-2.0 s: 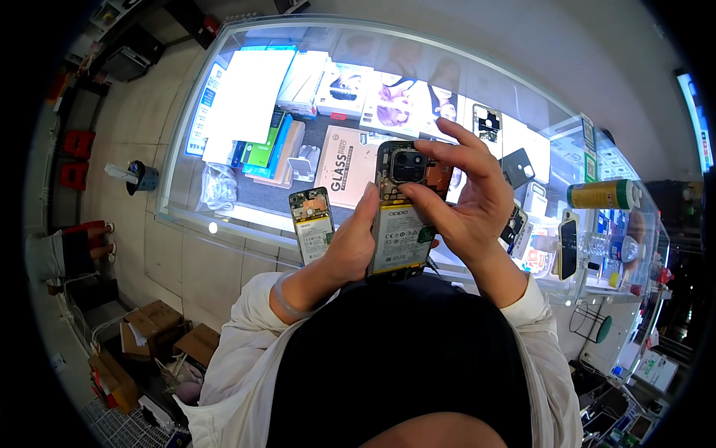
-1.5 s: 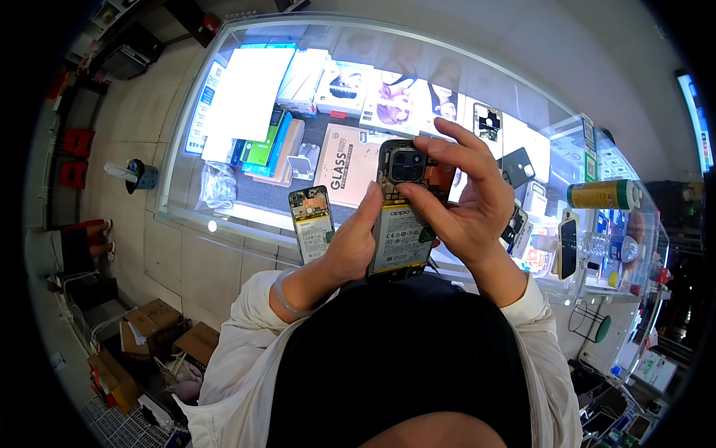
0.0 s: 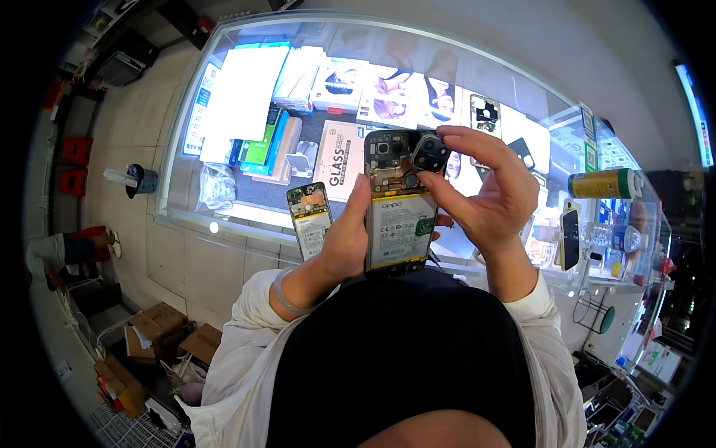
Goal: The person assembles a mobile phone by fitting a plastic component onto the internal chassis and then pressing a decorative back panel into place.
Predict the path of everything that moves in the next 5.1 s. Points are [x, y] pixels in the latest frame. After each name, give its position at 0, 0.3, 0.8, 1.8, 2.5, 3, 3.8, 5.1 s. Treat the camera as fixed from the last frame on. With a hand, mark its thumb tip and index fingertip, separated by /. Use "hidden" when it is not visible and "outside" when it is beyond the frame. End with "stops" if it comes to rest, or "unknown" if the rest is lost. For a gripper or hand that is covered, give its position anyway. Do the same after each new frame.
black square camera lens cover: [431, 155] [431, 156] [403, 156] [406, 158] [409, 163] [411, 172] [418, 178] [421, 171]
right hand: [426, 173]/[449, 138] [430, 171]/[456, 153] [389, 187]/[430, 161] [419, 175]/[410, 138] [420, 182]/[419, 142] [419, 192]/[424, 164] [422, 202]/[440, 169] [442, 190]/[439, 165]

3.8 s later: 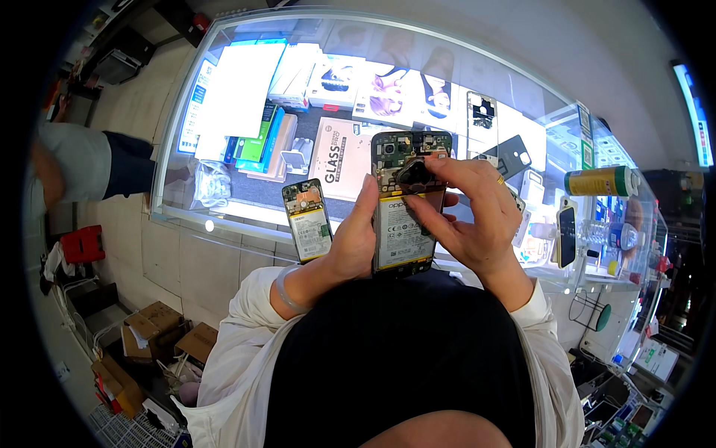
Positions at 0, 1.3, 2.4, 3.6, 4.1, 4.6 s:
open phone chassis with exposed battery: [406, 203] [407, 203] [418, 211] [428, 227] stops
black square camera lens cover: [416, 174] [419, 166] [417, 165] [422, 191] stops
left hand: [362, 173]/[429, 167] [366, 173]/[426, 168] [379, 176]/[439, 182] [415, 199]/[433, 212] [406, 186]/[431, 215] [408, 190]/[422, 221]
right hand: [419, 198]/[439, 164] [440, 186]/[437, 160] [434, 182]/[439, 155] [439, 185]/[437, 166] [435, 186]/[439, 171] [432, 185]/[441, 175]

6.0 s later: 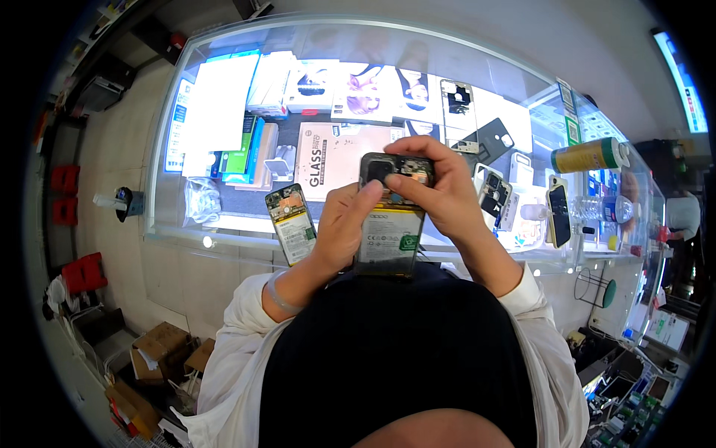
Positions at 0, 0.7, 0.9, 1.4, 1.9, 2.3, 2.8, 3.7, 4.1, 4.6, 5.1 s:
open phone chassis with exposed battery: [392, 214] [379, 214] [377, 212] [375, 210] [370, 210] [365, 191] [366, 190] [374, 197] stops
black square camera lens cover: [380, 174] [357, 173] [355, 174] [351, 174] [350, 169] [336, 156] [338, 156] [345, 160] stops
silver plastic phone midframe: [460, 112] [460, 112] [458, 112] [452, 121] [395, 179] [362, 189] [363, 189] [371, 196] stops
left hand: [373, 182]/[397, 194] [372, 190]/[383, 186] [371, 193]/[379, 182] [372, 194]/[378, 183] [318, 160]/[384, 158] [302, 163]/[366, 138] [311, 160]/[369, 135] [312, 160]/[381, 136] [307, 164]/[375, 135] [338, 167]/[382, 139] [351, 172]/[386, 142]
right hand: [393, 182]/[389, 149] [448, 140]/[469, 121] [452, 140]/[471, 121] [449, 164]/[465, 141] [410, 241]/[419, 193] [389, 248]/[387, 204] [385, 254]/[390, 200] [381, 267]/[380, 206] [382, 262]/[376, 213] [382, 260]/[377, 209] unknown

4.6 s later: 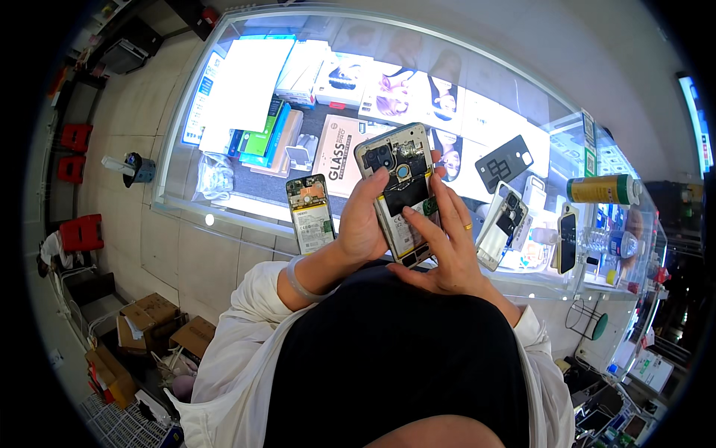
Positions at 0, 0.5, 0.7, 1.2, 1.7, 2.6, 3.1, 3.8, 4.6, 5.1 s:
open phone chassis with exposed battery: [403, 196] [403, 196] [404, 196] [403, 196] [415, 209] [416, 228] [416, 228] [409, 220] [411, 203] [396, 201]
black square camera lens cover: [379, 157] [381, 157] [383, 156] [380, 156] [406, 173] [428, 185] [460, 155] [475, 140] hidden hidden
silver plastic phone midframe: [403, 195] [403, 195] [404, 195] [494, 153] [506, 160] [506, 160] [506, 160] [506, 160] [466, 161] [464, 163]
left hand: [375, 164]/[420, 143] [387, 170]/[423, 146] [371, 159]/[421, 142] [351, 149]/[421, 143] [378, 162]/[437, 161] [396, 174]/[436, 180] [392, 173]/[435, 189] [381, 168]/[428, 180] [379, 158]/[427, 161] [358, 157]/[407, 155]

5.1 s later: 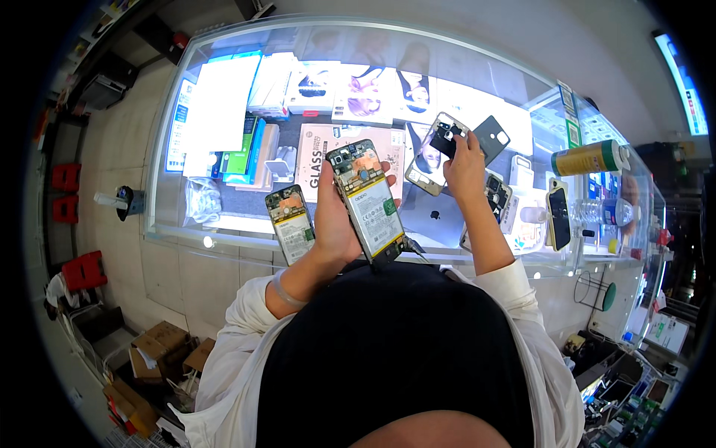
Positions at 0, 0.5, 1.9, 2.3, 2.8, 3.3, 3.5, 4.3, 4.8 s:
open phone chassis with exposed battery: [368, 200] [361, 200] [398, 222] [409, 232] [417, 236] [408, 231] [409, 231] [393, 197] [382, 186]
silver plastic phone midframe: [437, 152] [466, 143] [390, 226] [404, 237] [423, 240] [413, 234] [417, 234] [397, 198] [386, 186]
left hand: [325, 163]/[374, 154] [317, 162]/[366, 153] [390, 196]/[417, 181] [403, 201]/[436, 204] [413, 198]/[448, 213] [389, 187]/[433, 197] [393, 190]/[433, 193] [353, 177]/[396, 182] [336, 172]/[380, 173]
right hand: [453, 158]/[460, 137] [470, 151]/[472, 139] [423, 172]/[421, 150] [416, 175]/[406, 164] [403, 176]/[396, 178] [445, 173]/[434, 175] [445, 173]/[439, 179] [431, 174]/[419, 184] [411, 225]/[406, 222]

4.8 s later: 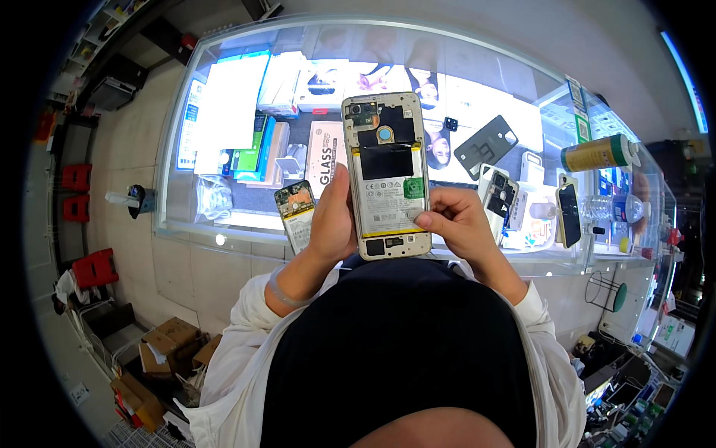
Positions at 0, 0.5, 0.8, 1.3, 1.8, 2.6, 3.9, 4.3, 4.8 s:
open phone chassis with exposed battery: [388, 179] [403, 175] [377, 186] [368, 184] [365, 182] [379, 201] [388, 200] stops
silver plastic phone midframe: [388, 176] [403, 171] [377, 182] [367, 180] [365, 179] [381, 199] [422, 197] stops
left hand: [343, 166]/[387, 167] [377, 226]/[392, 186] [325, 157]/[396, 141] [316, 158]/[377, 136] [317, 155]/[381, 135] [347, 173]/[374, 145] [400, 211]/[371, 142] [394, 211]/[373, 143] [396, 218]/[372, 138]
right hand: [417, 218]/[412, 215] [426, 225]/[419, 219] [409, 227]/[402, 212] [402, 252]/[395, 210] [403, 251]/[405, 221] [406, 262]/[415, 214] [417, 213]/[422, 183] [421, 211]/[426, 178] [425, 216]/[428, 179]

